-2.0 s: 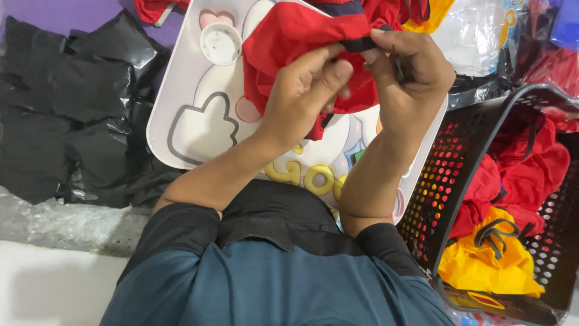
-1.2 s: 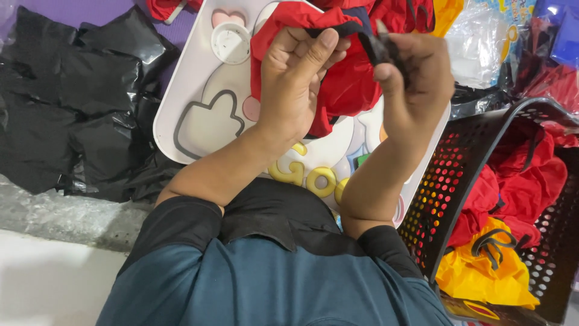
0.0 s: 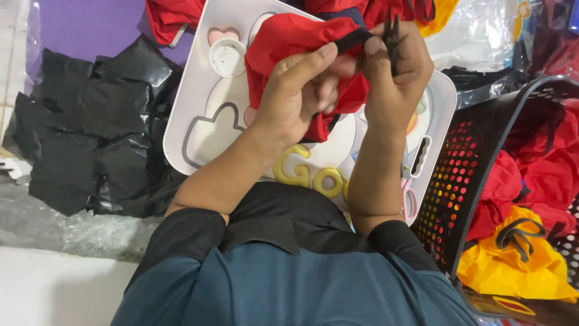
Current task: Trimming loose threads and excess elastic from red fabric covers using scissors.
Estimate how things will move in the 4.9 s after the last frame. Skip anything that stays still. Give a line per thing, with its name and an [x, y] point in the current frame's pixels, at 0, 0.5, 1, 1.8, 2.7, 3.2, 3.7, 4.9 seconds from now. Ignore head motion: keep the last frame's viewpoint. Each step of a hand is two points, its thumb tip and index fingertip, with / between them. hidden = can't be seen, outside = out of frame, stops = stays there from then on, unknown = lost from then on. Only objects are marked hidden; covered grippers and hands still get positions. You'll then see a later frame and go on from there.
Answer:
left hand: [325, 51]/[349, 70] [370, 71]/[379, 40] [373, 56]/[360, 36] [367, 50]/[362, 32] [371, 46]/[364, 34] [369, 44]/[358, 29] [370, 45]/[360, 33] [371, 59]/[380, 52]
right hand: [375, 43]/[374, 37] [395, 44]/[394, 41] [411, 58]/[413, 14] [381, 67]/[395, 36] [379, 68]/[395, 41] [389, 65]/[405, 34] [379, 64]/[393, 44] [403, 56]/[418, 54]

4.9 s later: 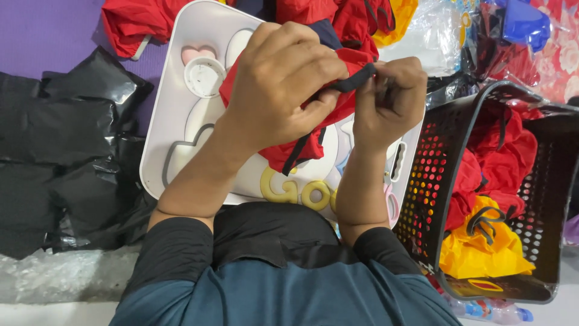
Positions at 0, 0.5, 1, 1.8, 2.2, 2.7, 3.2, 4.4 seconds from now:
left hand: [336, 79]/[344, 74] [318, 70]/[326, 74] [303, 60]/[312, 47] [301, 49]/[298, 46] [313, 58]/[317, 46] [296, 39]/[302, 29] [264, 25]/[266, 44] [278, 49]/[278, 39]
right hand: [365, 71]/[379, 71] [384, 71]/[402, 83] [379, 82]/[379, 65] [381, 70]/[380, 66] [367, 62]/[405, 51] [355, 83]/[381, 62] [425, 80]/[433, 81] [381, 54]/[377, 58]

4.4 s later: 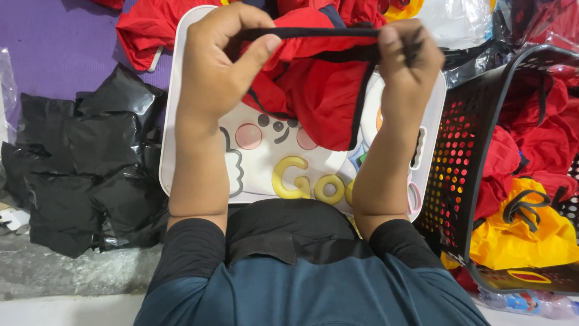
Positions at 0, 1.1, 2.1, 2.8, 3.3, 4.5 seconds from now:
left hand: [273, 44]/[271, 35] [265, 37]/[266, 49] [240, 32]/[246, 48] [286, 53]/[287, 43] [321, 78]/[329, 69] [273, 51]/[275, 69]
right hand: [387, 35]/[384, 39] [416, 39]/[419, 49] [438, 46]/[439, 45] [419, 30]/[414, 25] [343, 63]/[356, 57] [446, 53]/[443, 54]

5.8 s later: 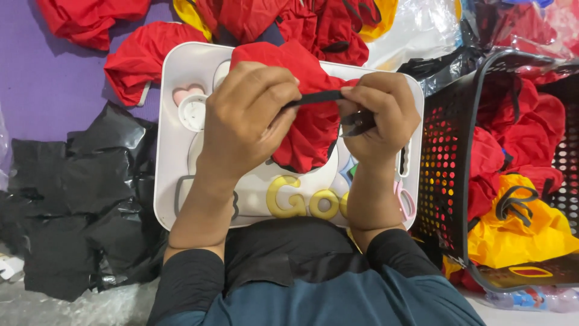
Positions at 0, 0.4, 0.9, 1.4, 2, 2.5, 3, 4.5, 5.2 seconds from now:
left hand: [294, 100]/[296, 95] [269, 88]/[275, 99] [277, 87]/[278, 76] [244, 84]/[251, 101] [269, 83]/[271, 76] [300, 94]/[307, 88] [237, 67]/[224, 81] [277, 93]/[272, 90] [297, 100]/[301, 93]
right hand: [334, 94]/[347, 93] [401, 77]/[410, 77] [394, 80]/[400, 72] [419, 77]/[424, 70] [353, 78]/[354, 78] [306, 96]/[320, 82] [399, 66]/[408, 71] [374, 58]/[375, 73] [341, 85]/[348, 82]

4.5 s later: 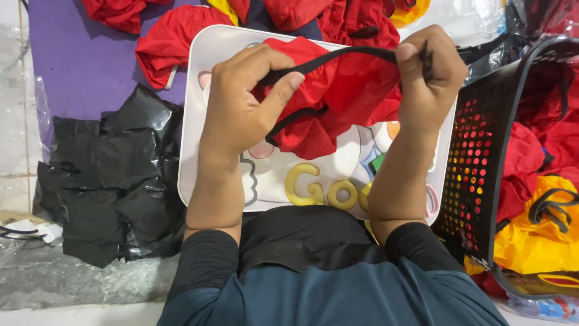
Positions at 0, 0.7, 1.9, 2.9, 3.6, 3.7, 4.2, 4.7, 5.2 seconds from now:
left hand: [299, 80]/[293, 76] [318, 87]/[323, 78] [241, 72]/[232, 93] [274, 71]/[282, 56] [239, 83]/[246, 85] [240, 82]/[247, 83] [295, 68]/[296, 61] [305, 77]/[303, 66] [280, 71]/[274, 77]
right hand: [401, 45]/[401, 62] [364, 74]/[373, 70] [473, 73]/[477, 71] [417, 63]/[420, 53] [457, 50]/[457, 58] [456, 48]/[456, 57] [401, 49]/[412, 37] [376, 64]/[380, 69] [453, 57]/[456, 68]

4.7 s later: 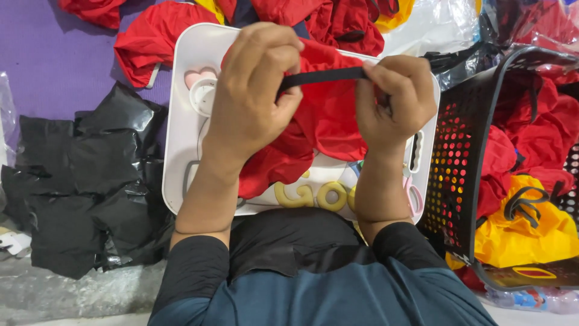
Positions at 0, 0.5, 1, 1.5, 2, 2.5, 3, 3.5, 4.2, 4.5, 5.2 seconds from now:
left hand: [295, 78]/[294, 67] [270, 72]/[265, 77] [261, 68]/[264, 84] [237, 68]/[239, 88] [259, 85]/[259, 83] [225, 49]/[219, 57] [268, 65]/[265, 68] [298, 83]/[299, 74] [293, 81]/[280, 97] [293, 90]/[286, 90] [302, 97]/[305, 85]
right hand: [364, 67]/[368, 72] [437, 62]/[441, 73] [401, 69]/[403, 66] [440, 61]/[443, 61] [421, 63]/[422, 66] [415, 49]/[411, 66] [348, 73]/[385, 56] [359, 81]/[354, 68] [409, 59]/[413, 69] [418, 61]/[425, 68] [351, 70]/[356, 48]

